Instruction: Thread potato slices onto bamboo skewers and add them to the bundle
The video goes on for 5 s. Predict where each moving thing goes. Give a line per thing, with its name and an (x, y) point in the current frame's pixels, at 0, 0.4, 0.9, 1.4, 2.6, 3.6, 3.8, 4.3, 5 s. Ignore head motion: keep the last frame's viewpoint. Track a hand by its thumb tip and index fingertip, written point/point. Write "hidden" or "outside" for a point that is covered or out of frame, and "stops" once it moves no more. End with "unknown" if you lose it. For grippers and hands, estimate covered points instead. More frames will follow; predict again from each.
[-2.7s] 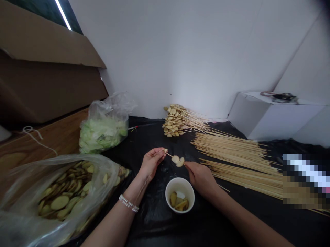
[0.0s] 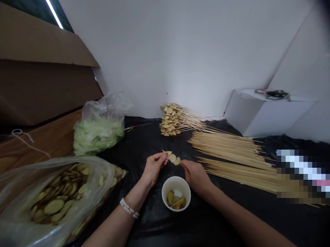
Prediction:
bamboo skewer with several potato slices: (175, 159) (175, 157) (174, 157) (174, 158) (174, 159) (174, 161) (174, 161) (174, 162) (184, 146)
left hand: (169, 154)/(169, 155) (164, 150)/(167, 152) (162, 154)/(160, 147) (158, 149)/(159, 145) (160, 150)/(160, 147) (164, 152)/(164, 151) (164, 153)/(164, 151) (165, 153)/(165, 152) (164, 152)/(162, 141)
right hand: (183, 165)/(179, 169) (184, 162)/(180, 164) (184, 163)/(180, 164) (184, 164)/(179, 164) (184, 166)/(179, 165) (183, 167)/(180, 170) (183, 167)/(180, 170) (183, 167)/(180, 170) (196, 157)/(188, 151)

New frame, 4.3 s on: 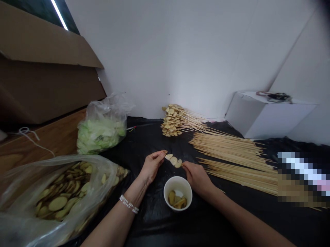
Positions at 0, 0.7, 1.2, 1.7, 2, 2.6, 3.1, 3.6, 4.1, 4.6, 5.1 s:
bamboo skewer with several potato slices: (175, 162) (185, 146) (172, 154) (179, 135) (191, 128) (179, 107) hidden hidden hidden hidden hidden
left hand: (167, 153)/(166, 152) (166, 153)/(164, 141) (171, 156)/(169, 154) (167, 152)/(168, 153) (171, 157)/(171, 156) (170, 158)/(171, 158) (171, 158)/(171, 157) stops
right hand: (184, 167)/(181, 170) (197, 157)/(189, 151) (186, 161)/(179, 159) (196, 152)/(192, 151) (207, 142)/(203, 141) (192, 112)/(188, 111) (199, 112)/(195, 113) (226, 147)/(219, 149) (228, 150)/(220, 152) (224, 151)/(218, 152) (224, 156)/(218, 157)

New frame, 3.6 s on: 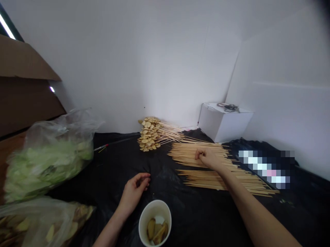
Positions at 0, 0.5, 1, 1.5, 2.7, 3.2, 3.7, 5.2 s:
bamboo skewer: hidden hidden hidden hidden (206, 171) (205, 173) (202, 175) (175, 187)
left hand: (151, 178)/(151, 176) (152, 178)/(151, 176) (152, 178)/(151, 176) (151, 178)/(150, 176) (151, 178)/(151, 176) (151, 178)/(150, 176) (152, 178)/(151, 177) (150, 198)/(151, 200)
right hand: (202, 156)/(196, 159) (203, 159)/(197, 162) (200, 160)/(195, 162) (201, 165)/(196, 167) (198, 166)/(194, 168) (197, 168)/(194, 168) (198, 167)/(195, 168) (170, 188)/(171, 189)

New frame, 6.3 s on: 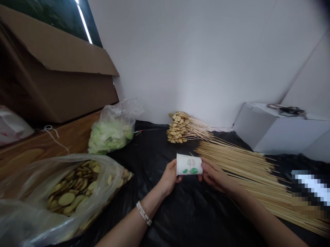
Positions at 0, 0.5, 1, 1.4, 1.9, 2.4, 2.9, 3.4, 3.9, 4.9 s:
white paper cup: (189, 165) (189, 171) (200, 160) (197, 162) (185, 162) (178, 158) (171, 156) (168, 159) stops
bamboo skewer: (207, 168) (210, 169) (224, 173) (222, 174) (210, 168) (209, 166) (205, 166) (205, 167) (205, 164) (202, 175)
handful of potato slices: hidden hidden (183, 176) (182, 176) (171, 164) (162, 158) (153, 154) (148, 153) (188, 185) (180, 184)
left hand: (185, 164)/(186, 164) (181, 160)/(192, 169) (184, 166)/(190, 173) (186, 163)/(191, 170) (180, 164)/(179, 156) (172, 156)/(171, 155) (161, 153)/(162, 150) (156, 148)/(157, 148) (192, 173)/(199, 179) (183, 166)/(190, 167)
right hand: (201, 164)/(193, 163) (197, 173)/(196, 163) (210, 158)/(205, 156) (209, 157)/(206, 168) (197, 169)/(198, 155) (197, 169)/(197, 155) (198, 170)/(197, 157) (198, 170)/(197, 157) (204, 165)/(199, 164) (196, 174)/(196, 177)

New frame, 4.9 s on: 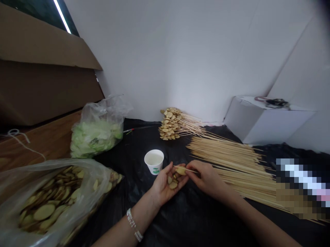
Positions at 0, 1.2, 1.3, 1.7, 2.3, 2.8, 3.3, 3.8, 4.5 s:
bamboo skewer: (194, 172) (193, 163) (193, 163) (192, 165) (192, 165) (190, 167) (189, 169) (188, 171) (190, 166)
handful of potato slices: (173, 181) (166, 175) (165, 176) (165, 176) (166, 176) (167, 176) hidden hidden hidden
round potato slice: (181, 170) (172, 163) (172, 164) (171, 162) (171, 162) (172, 163) (173, 165) (173, 166) (171, 161)
left hand: (175, 163)/(182, 164) (172, 162)/(172, 161) (171, 162)/(172, 160) (172, 160)/(171, 159) (173, 161)/(171, 161) (176, 162)/(174, 164) (178, 164)/(175, 166) (179, 164)/(176, 166) (173, 158)/(173, 164)
right hand: (188, 171)/(188, 174) (196, 164)/(191, 166) (196, 164)/(191, 166) (196, 166)/(190, 168) (196, 167)/(190, 168) (194, 169)/(192, 173) (194, 171)/(192, 175) (192, 172)/(191, 178) (192, 168)/(192, 173)

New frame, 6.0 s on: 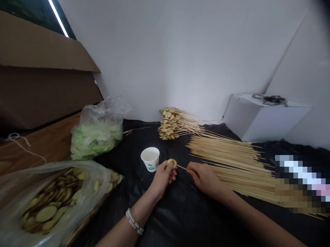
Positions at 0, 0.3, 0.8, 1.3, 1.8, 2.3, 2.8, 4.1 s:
bamboo skewer: (188, 169) (187, 169) (187, 169) (187, 170) (187, 172) (186, 170) (186, 171) (189, 162)
round potato slice: (172, 164) (172, 163) (174, 164) (175, 165) (179, 168) (175, 165) (179, 166) (182, 156)
left hand: (175, 161)/(176, 167) (175, 161)/(176, 167) (176, 161)/(177, 168) (178, 162)/(179, 169) (183, 166)/(182, 172) (178, 162)/(179, 169) (183, 164)/(182, 171) (178, 171)/(181, 161)
right hand: (189, 170)/(189, 177) (189, 171)/(188, 176) (190, 171)/(188, 176) (189, 171)/(189, 178) (187, 171)/(188, 180) (188, 171)/(188, 177) (186, 170)/(186, 177) (190, 162)/(190, 169)

